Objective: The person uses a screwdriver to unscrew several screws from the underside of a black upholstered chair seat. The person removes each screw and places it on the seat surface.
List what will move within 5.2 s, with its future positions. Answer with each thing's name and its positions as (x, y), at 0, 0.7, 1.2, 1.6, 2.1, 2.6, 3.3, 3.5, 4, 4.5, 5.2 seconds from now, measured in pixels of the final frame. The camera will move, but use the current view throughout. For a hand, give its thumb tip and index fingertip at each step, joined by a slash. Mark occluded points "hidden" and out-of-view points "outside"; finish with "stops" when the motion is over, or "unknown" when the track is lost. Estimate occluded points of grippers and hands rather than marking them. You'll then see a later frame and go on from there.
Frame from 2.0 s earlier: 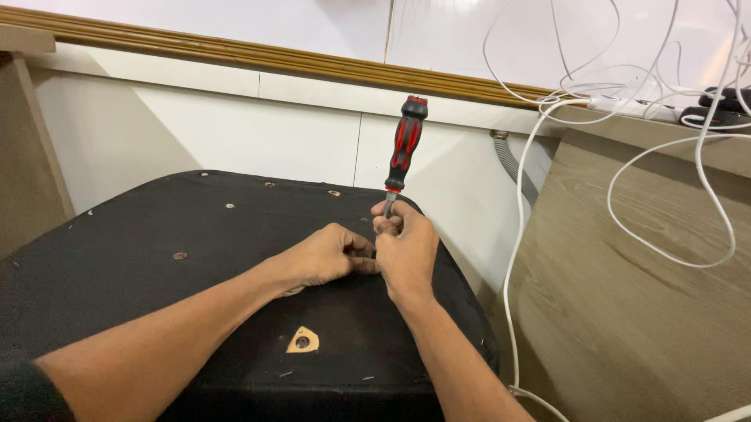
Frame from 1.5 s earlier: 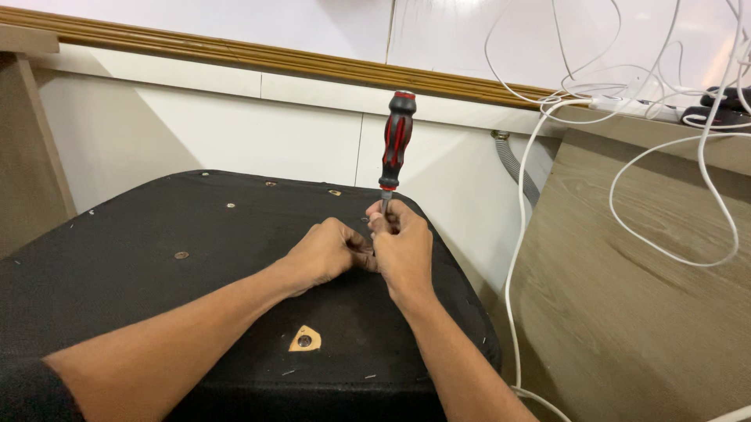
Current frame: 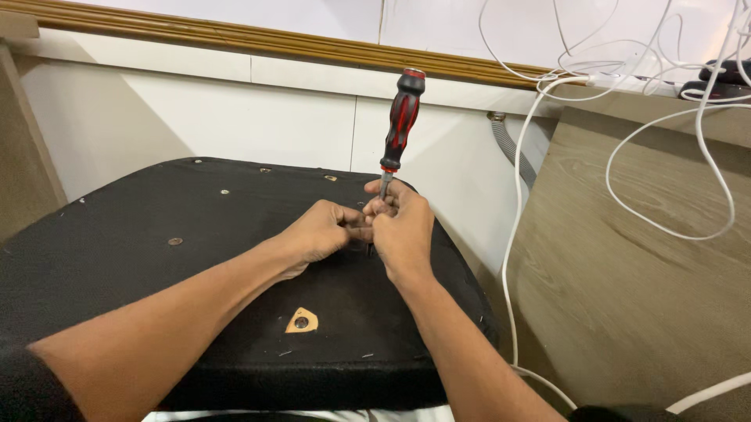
left hand: (367, 237)/(380, 236) (376, 246)/(373, 247) (375, 246)/(362, 240) (372, 239)/(374, 245) (372, 238)/(370, 242) (366, 238)/(367, 237) (374, 237)/(370, 237) (377, 237)/(368, 234) (381, 230)/(380, 236) (364, 233)/(372, 236) (372, 229)/(375, 233)
right hand: (378, 205)/(368, 191) (387, 214)/(372, 192) (370, 201)/(370, 197) (383, 216)/(370, 190) (371, 199)/(374, 195) (368, 200)/(370, 195) (383, 202)/(371, 190) (377, 190)/(373, 191) (382, 190)/(372, 192) (372, 186)/(369, 187) (372, 187)/(367, 189)

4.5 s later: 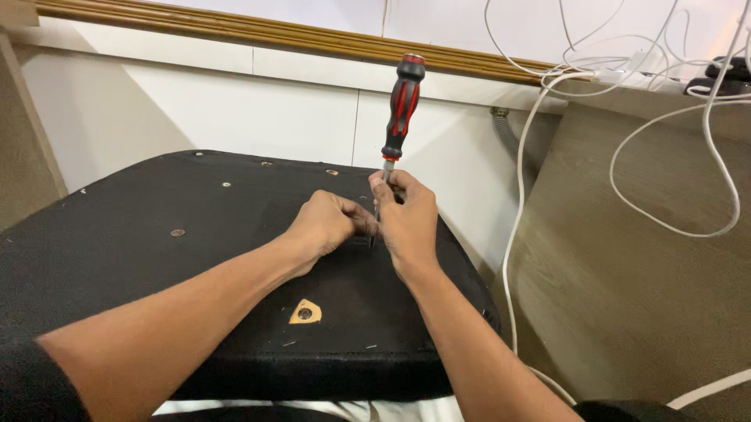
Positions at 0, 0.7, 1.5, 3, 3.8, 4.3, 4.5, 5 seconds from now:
red and black screwdriver: (392, 150) (392, 148) (383, 146) (393, 147) (387, 146) (390, 146) (392, 144) (371, 141)

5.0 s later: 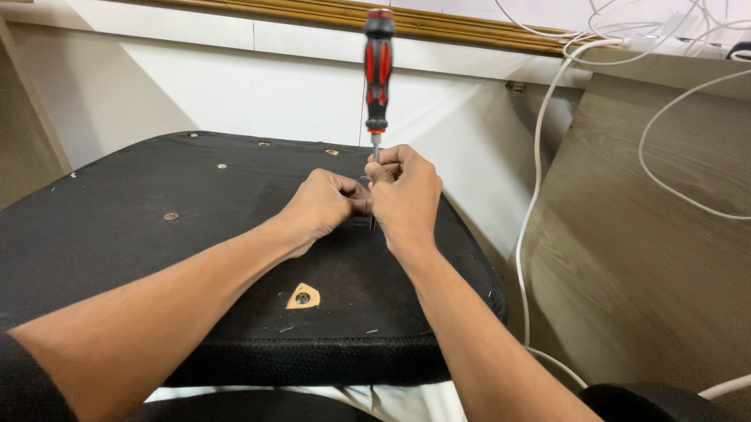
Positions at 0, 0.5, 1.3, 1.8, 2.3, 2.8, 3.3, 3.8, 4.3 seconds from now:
red and black screwdriver: (377, 121) (377, 122) (388, 124) (385, 122) (385, 120) (385, 119) (376, 121) (407, 124) (423, 126)
left hand: (371, 203)/(375, 210) (370, 203)/(368, 208) (381, 199)/(381, 213) (374, 205)/(375, 210) (375, 199)/(381, 203) (376, 203)/(374, 208) (375, 200)/(379, 207) (384, 212)/(383, 204) (384, 222)/(379, 219)
right hand: (372, 165)/(372, 163) (361, 162)/(361, 163) (370, 170)/(366, 163) (369, 161)/(361, 157) (375, 163)/(370, 159) (373, 158)/(373, 158) (373, 154)/(360, 160) (390, 160)/(379, 158) (401, 159)/(390, 158)

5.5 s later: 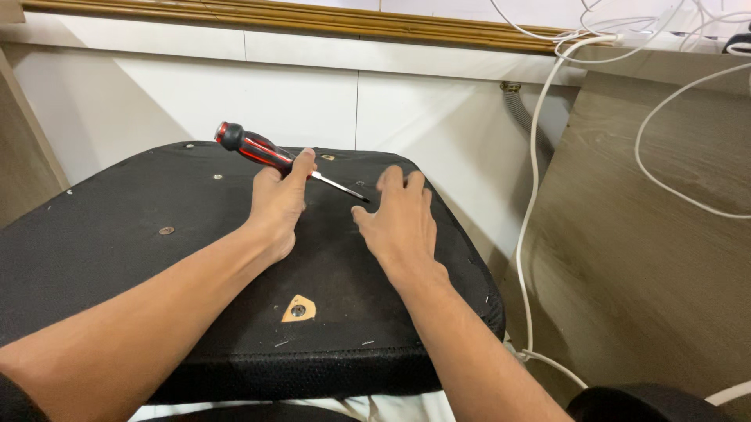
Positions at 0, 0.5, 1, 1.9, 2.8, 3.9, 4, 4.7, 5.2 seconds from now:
red and black screwdriver: (293, 166) (302, 171) stops
left hand: (311, 153)/(312, 175) (323, 160)/(323, 187) stops
right hand: (356, 208)/(382, 184) (366, 222)/(362, 220) (361, 229)/(374, 227) (369, 227)/(368, 221) (354, 233)/(374, 214) (372, 225)/(364, 203) (370, 224)/(363, 200) (353, 230)/(367, 197) (363, 215)/(368, 195)

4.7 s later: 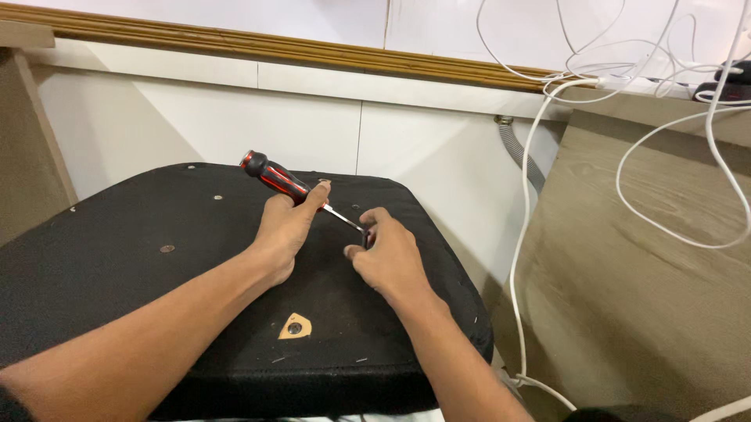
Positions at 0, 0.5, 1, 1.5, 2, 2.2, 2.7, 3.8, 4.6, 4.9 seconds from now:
red and black screwdriver: (307, 197) (303, 195) (305, 197) (308, 203) (302, 195) (307, 199) (320, 200) (283, 172) (341, 215) (338, 212)
long black screw: (366, 240) (364, 236) (350, 237) hidden hidden hidden (334, 272) stops
short dark screw: hidden hidden hidden hidden (301, 222) hidden hidden (354, 248) (361, 248) (361, 248)
left hand: (325, 185)/(327, 210) (324, 183)/(325, 211) (315, 174)/(329, 200) (306, 177)/(323, 204) (302, 177)/(310, 201) (311, 183)/(333, 198) (319, 178)/(330, 199) (300, 167)/(294, 155) (354, 220)/(347, 217) (352, 220)/(346, 222)
right hand: (350, 250)/(364, 218) (360, 235)/(364, 216) (344, 236)/(329, 232) (305, 262)/(304, 251) (311, 234)/(313, 216) (311, 233)/(312, 219) (328, 231)/(335, 234) (355, 243)/(365, 249) (345, 255)/(366, 240) (351, 251)/(373, 254)

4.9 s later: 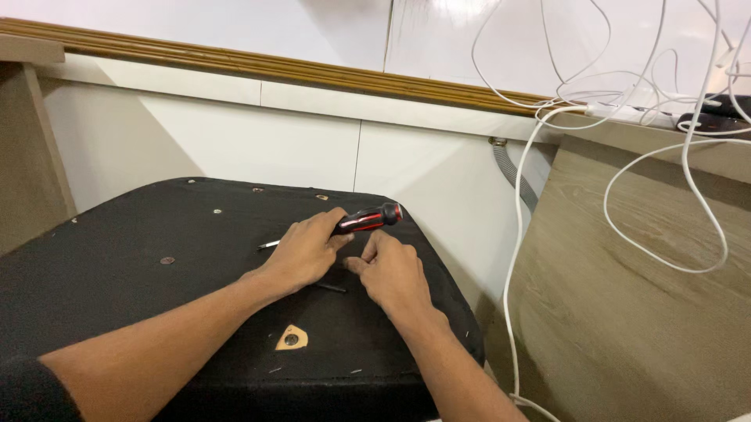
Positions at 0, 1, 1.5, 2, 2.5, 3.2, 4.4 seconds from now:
red and black screwdriver: (336, 227) (334, 227) (335, 227) (338, 226) (338, 226) (343, 209) (279, 184)
left hand: (349, 236)/(343, 237) (348, 235)/(343, 231) (350, 235)/(341, 232) (351, 236)/(345, 230) (353, 235)/(346, 227) (352, 219)/(340, 221) (295, 176)/(301, 182)
right hand: (347, 266)/(369, 269) (342, 273)/(367, 262) (349, 262)/(357, 260) (344, 268)/(363, 261) (349, 261)/(356, 259) (349, 264)/(367, 267) (364, 247)/(360, 250)

